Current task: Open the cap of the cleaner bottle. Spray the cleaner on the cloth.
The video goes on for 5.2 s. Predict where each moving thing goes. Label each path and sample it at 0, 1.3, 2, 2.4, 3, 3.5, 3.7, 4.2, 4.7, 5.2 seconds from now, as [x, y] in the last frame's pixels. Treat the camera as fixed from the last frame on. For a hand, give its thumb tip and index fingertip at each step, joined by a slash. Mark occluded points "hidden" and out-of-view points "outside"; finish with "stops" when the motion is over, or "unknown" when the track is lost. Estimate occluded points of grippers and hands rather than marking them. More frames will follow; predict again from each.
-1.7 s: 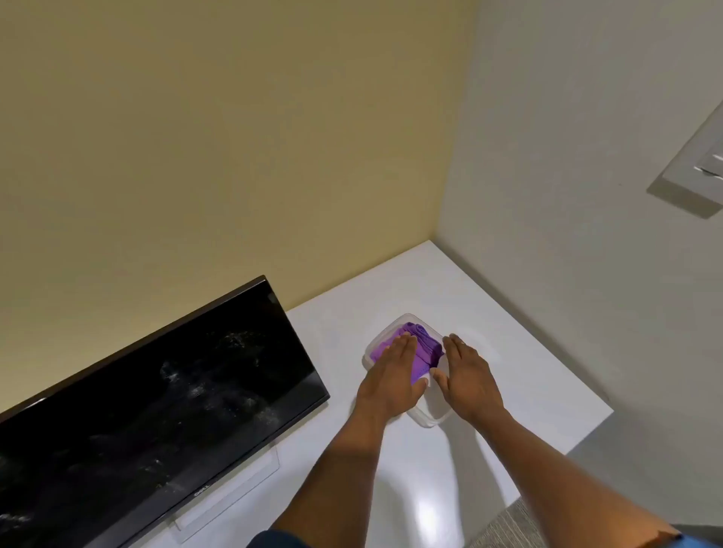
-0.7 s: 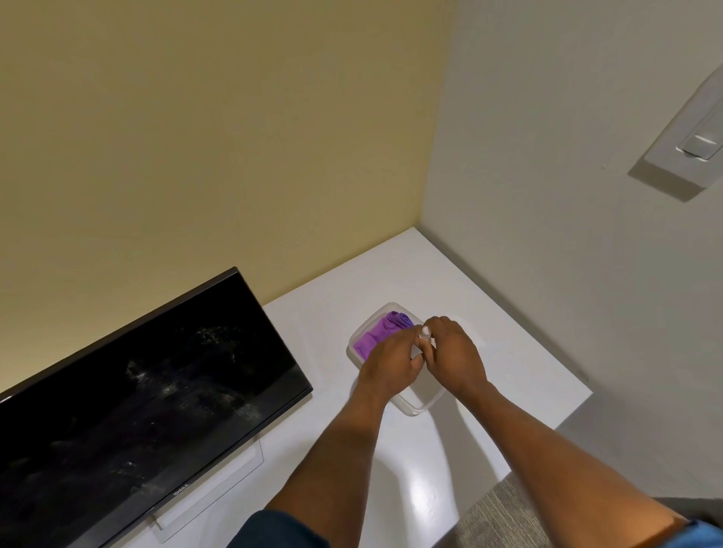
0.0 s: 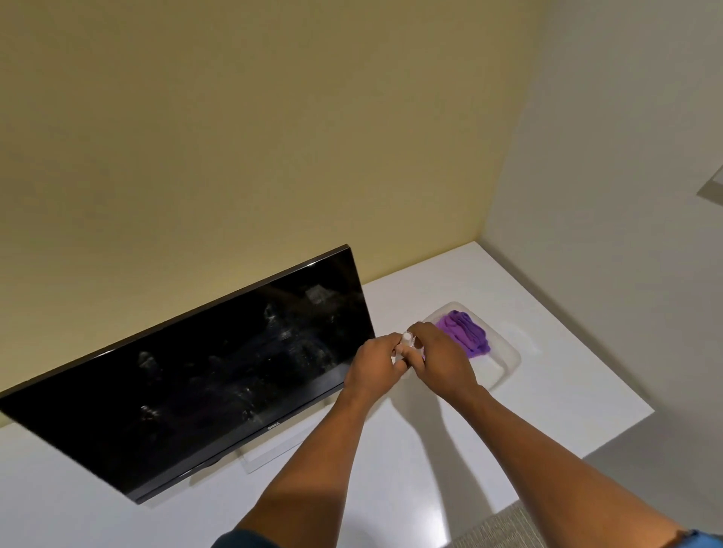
small white spray bottle: [403, 347] [372, 405] [363, 412] [364, 413] [413, 372] [508, 369] [517, 358] [507, 345] stops
small clear bottle cap: [408, 338] [398, 388] [396, 406] [394, 404] hidden hidden hidden hidden hidden hidden
left hand: [408, 351]/[402, 356] [379, 410]/[373, 397] [372, 411]/[363, 397] [372, 412]/[367, 403] [421, 381]/[411, 352] [468, 370]/[455, 342] [469, 358]/[458, 329] [457, 339]/[446, 318] [447, 336]/[440, 329] [454, 331]/[443, 317]
right hand: [400, 343]/[406, 346] [396, 386]/[399, 384] [394, 405]/[395, 403] [400, 409]/[396, 391] [407, 388]/[411, 365] [492, 381]/[522, 336] [501, 372]/[530, 326] [494, 354]/[518, 315] [491, 350]/[514, 314] [492, 346]/[513, 311]

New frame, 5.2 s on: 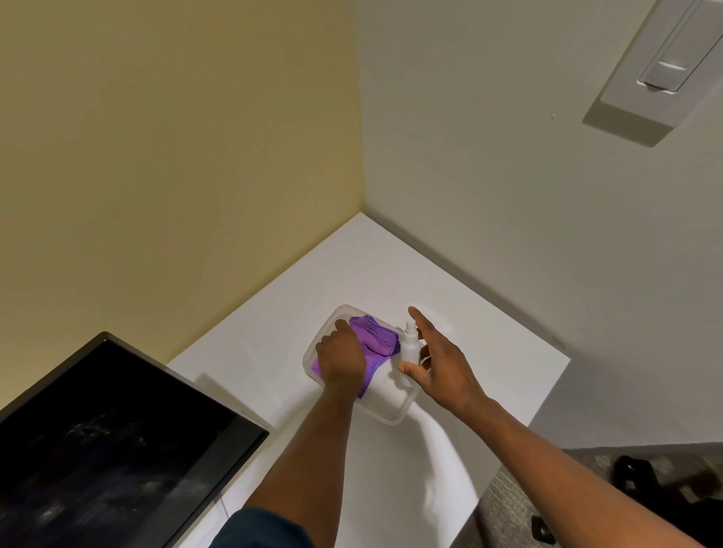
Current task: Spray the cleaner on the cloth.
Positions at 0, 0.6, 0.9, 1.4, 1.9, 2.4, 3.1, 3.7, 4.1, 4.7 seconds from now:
small white spray bottle: [410, 350] [409, 353] [397, 351] [366, 442] outside outside outside outside outside [310, 508]
purple cloth: [366, 349] [345, 339] [333, 371] [322, 466] outside outside outside outside outside outside
left hand: [356, 342]/[340, 327] [346, 332]/[344, 333] [325, 361]/[330, 356] [278, 452]/[306, 440] outside/[231, 541] outside outside outside outside outside/[219, 531]
right hand: [398, 363]/[412, 309] [394, 375]/[408, 314] [382, 378]/[397, 313] [344, 477]/[331, 418] outside outside outside outside outside outside/[285, 512]

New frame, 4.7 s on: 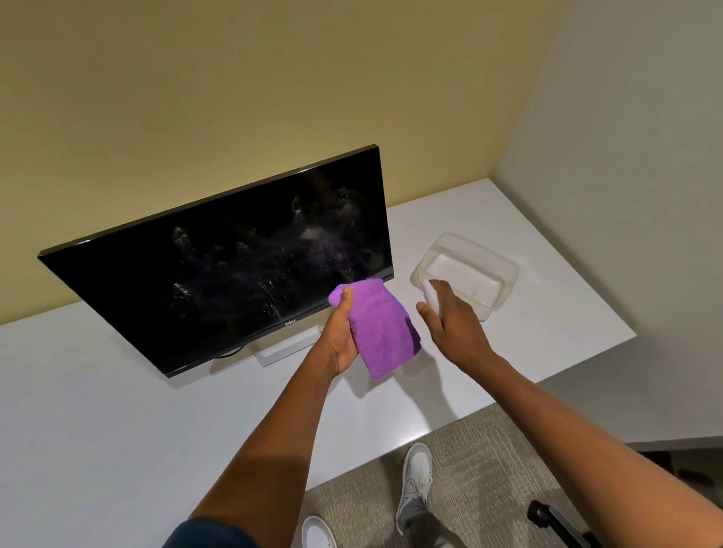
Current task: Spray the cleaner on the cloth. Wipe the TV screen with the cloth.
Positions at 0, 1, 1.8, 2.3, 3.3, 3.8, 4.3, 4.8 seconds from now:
purple cloth: [378, 327] [390, 329] [391, 332] [375, 334] [239, 303] [247, 203] [217, 220] [167, 263]
left hand: [347, 291]/[369, 297] [369, 305]/[382, 312] [369, 303]/[378, 308] [351, 303]/[366, 306] [128, 272]/[135, 251] [78, 262]/[91, 230] [70, 278]/[96, 232] [78, 279]/[92, 224]
right hand: [421, 302]/[427, 285] [434, 303]/[435, 297] [438, 303]/[448, 281] [383, 299]/[378, 312] [241, 289]/[250, 274] [249, 234]/[252, 222] [204, 260]/[223, 214] [174, 302]/[168, 260]

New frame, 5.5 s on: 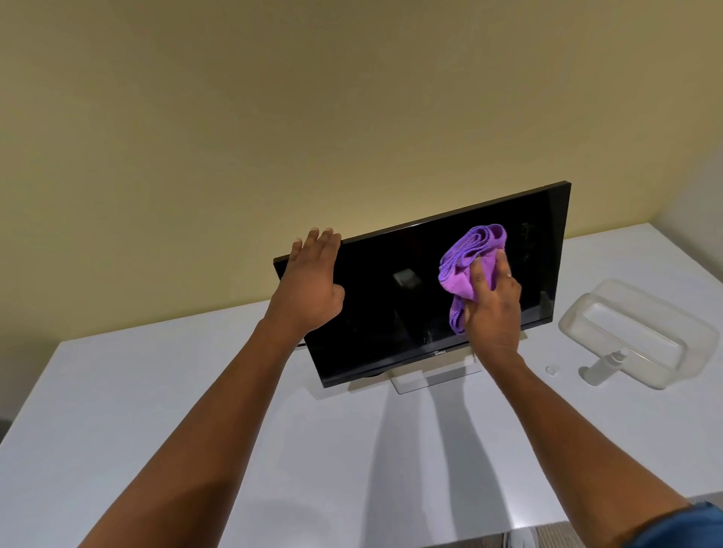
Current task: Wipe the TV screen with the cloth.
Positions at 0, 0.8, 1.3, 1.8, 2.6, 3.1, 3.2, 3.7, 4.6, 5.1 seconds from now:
purple cloth: [472, 266] [469, 222] [544, 276] [491, 251] [534, 280] [437, 305] [426, 310] [501, 302] [370, 361] [323, 261]
left hand: [331, 285]/[336, 235] [409, 250]/[403, 217] [410, 255]/[404, 214] [436, 259]/[430, 209] [442, 255]/[431, 208] [355, 267]/[339, 234] [342, 268]/[327, 239] [317, 274]/[304, 244] [273, 272]/[274, 255] [256, 267]/[279, 252]
right hand: [471, 293]/[481, 260] [478, 259]/[491, 211] [526, 291]/[558, 267] [465, 280]/[500, 243] [504, 291]/[540, 275] [415, 329]/[449, 303] [405, 334]/[438, 306] [493, 322]/[518, 296] [356, 352]/[391, 350] [330, 288]/[337, 249]

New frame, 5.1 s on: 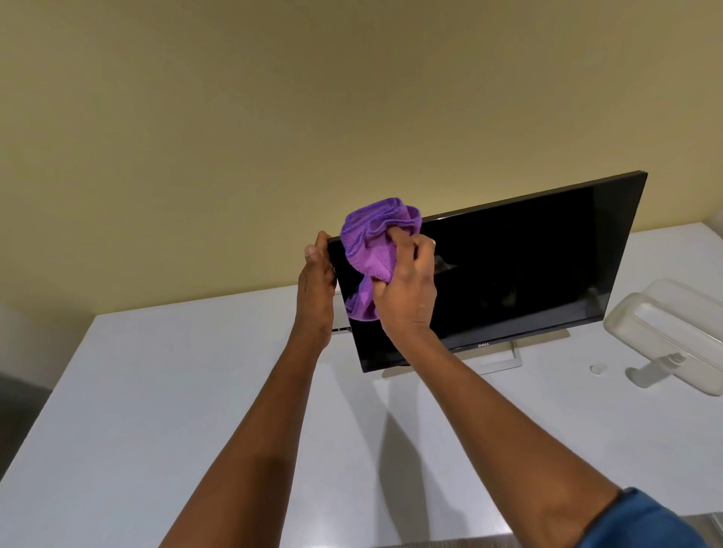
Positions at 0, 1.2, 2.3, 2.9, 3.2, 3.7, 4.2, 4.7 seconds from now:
purple cloth: [376, 244] [383, 269] [512, 320] [371, 345] [410, 328] [535, 318] [576, 311] [592, 303]
left hand: [312, 247]/[330, 234] [298, 262]/[337, 256] [327, 283]/[339, 267] [327, 280]/[337, 271] [342, 278]/[351, 265] [347, 280]/[343, 253] [403, 235]/[365, 224] [502, 221]/[464, 201]
right hand: [381, 273]/[392, 233] [397, 297]/[396, 256] [503, 343]/[520, 315] [374, 367]/[385, 336] [420, 353]/[423, 323] [536, 334]/[553, 310] [567, 320]/[591, 303] [583, 301]/[608, 289]

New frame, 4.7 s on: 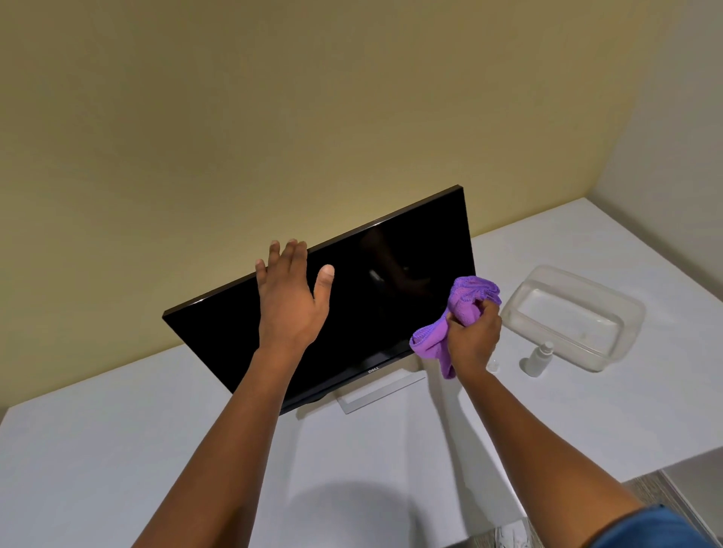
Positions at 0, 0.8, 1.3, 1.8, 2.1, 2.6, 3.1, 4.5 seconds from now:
purple cloth: [458, 313] [466, 292] [427, 340] [354, 375] [309, 387] [220, 333] [259, 391] [258, 397]
left hand: [323, 265]/[298, 246] [319, 278]/[301, 241] [292, 301]/[281, 255] [189, 322]/[189, 294] [157, 349]/[175, 324] [137, 347]/[184, 326] [159, 345]/[187, 326] [182, 350]/[177, 324]
right hand: [449, 313]/[469, 297] [456, 312]/[480, 289] [417, 350]/[441, 334] [342, 384]/[365, 371] [306, 401]/[318, 380] [236, 351]/[230, 320] [284, 408]/[268, 378] [279, 413]/[262, 384]

